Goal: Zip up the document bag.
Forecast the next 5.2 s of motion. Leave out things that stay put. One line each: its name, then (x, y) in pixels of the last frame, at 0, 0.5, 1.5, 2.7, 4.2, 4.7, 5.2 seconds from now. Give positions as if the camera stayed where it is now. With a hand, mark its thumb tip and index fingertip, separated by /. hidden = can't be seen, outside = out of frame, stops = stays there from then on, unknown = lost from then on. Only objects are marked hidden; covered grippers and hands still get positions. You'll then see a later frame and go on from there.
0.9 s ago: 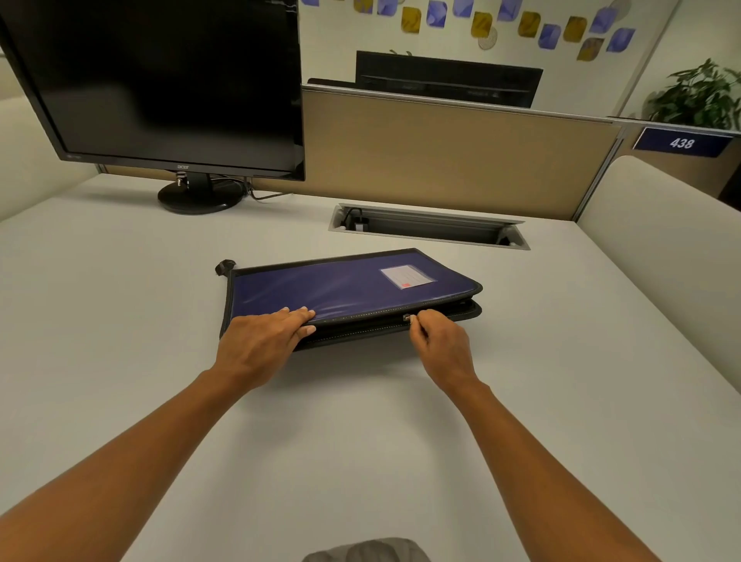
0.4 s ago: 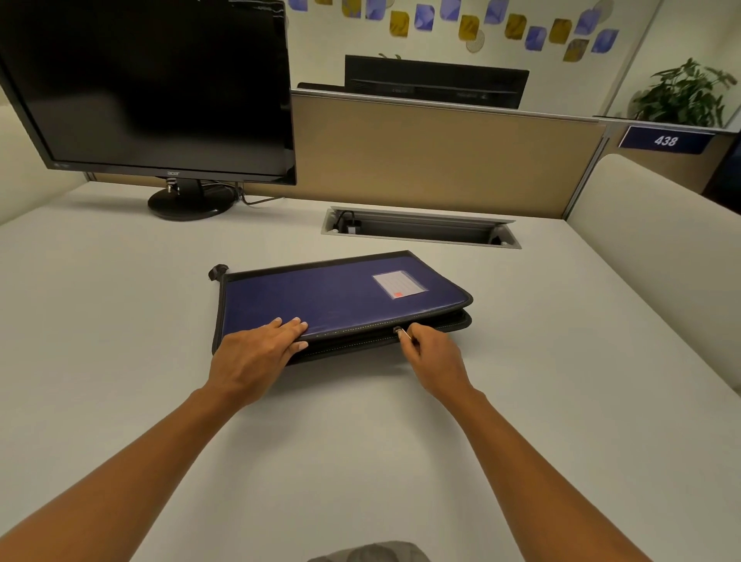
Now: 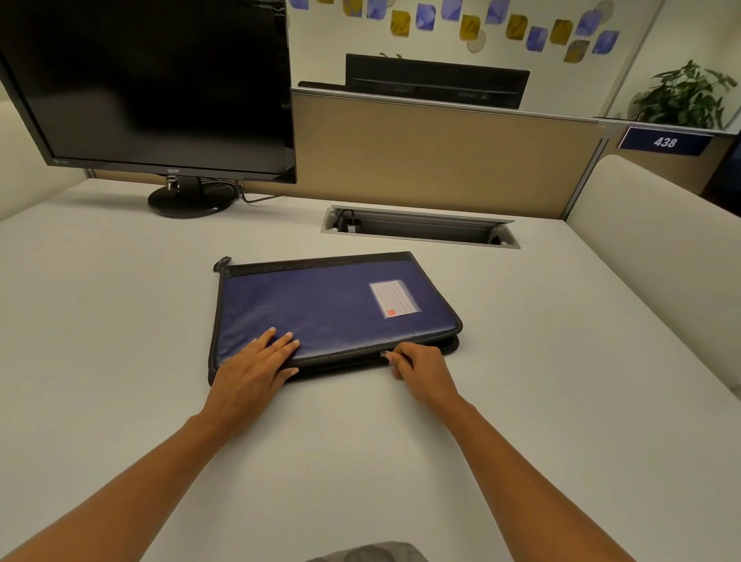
navy blue zippered document bag: (330, 311) (323, 313) (297, 296) (266, 265) (303, 261) (325, 267) (357, 279)
left hand: (302, 353)/(286, 357) (358, 347)/(354, 313) (322, 317)/(311, 315) (324, 252)/(329, 252) (347, 255)/(351, 241) (356, 245)/(384, 232) (294, 226)/(301, 217)
right hand: (389, 352)/(390, 362) (380, 351)/(382, 357) (433, 318)/(429, 321) (396, 264)/(391, 268) (364, 290)/(369, 267) (387, 286)/(399, 257) (476, 225)/(467, 217)

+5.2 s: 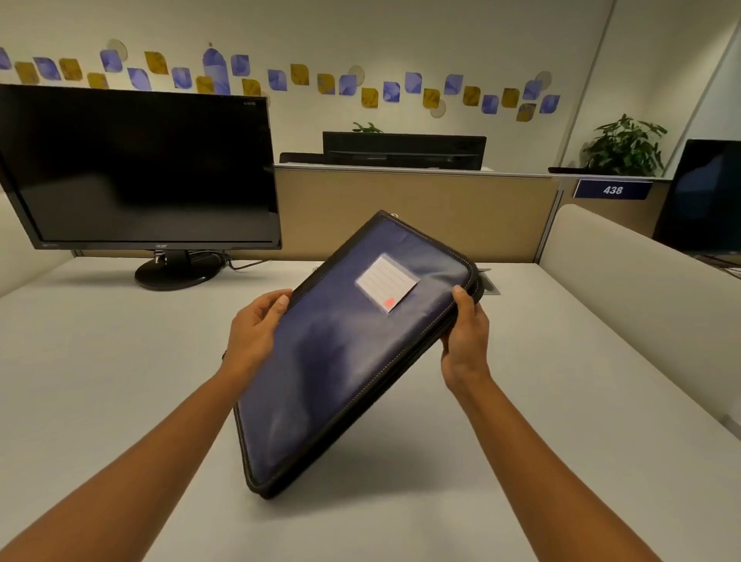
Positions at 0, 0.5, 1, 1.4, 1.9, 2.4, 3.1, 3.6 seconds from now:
navy blue zippered document bag: (345, 345) (355, 342) (335, 316) (345, 356) (347, 369) (345, 359) stops
left hand: (282, 297)/(287, 287) (264, 341)/(273, 353) (265, 334)/(271, 345) (281, 360)/(287, 358) (310, 376)/(297, 357) (337, 393)/(315, 363) (336, 381)/(316, 354) (336, 380)/(314, 350)
right hand: (453, 285)/(443, 278) (467, 224)/(445, 229) (401, 342)/(411, 326) (403, 381)/(422, 367) (404, 384)/(418, 372) (363, 396)/(385, 366) (361, 385)/(383, 358) (360, 385)/(384, 354)

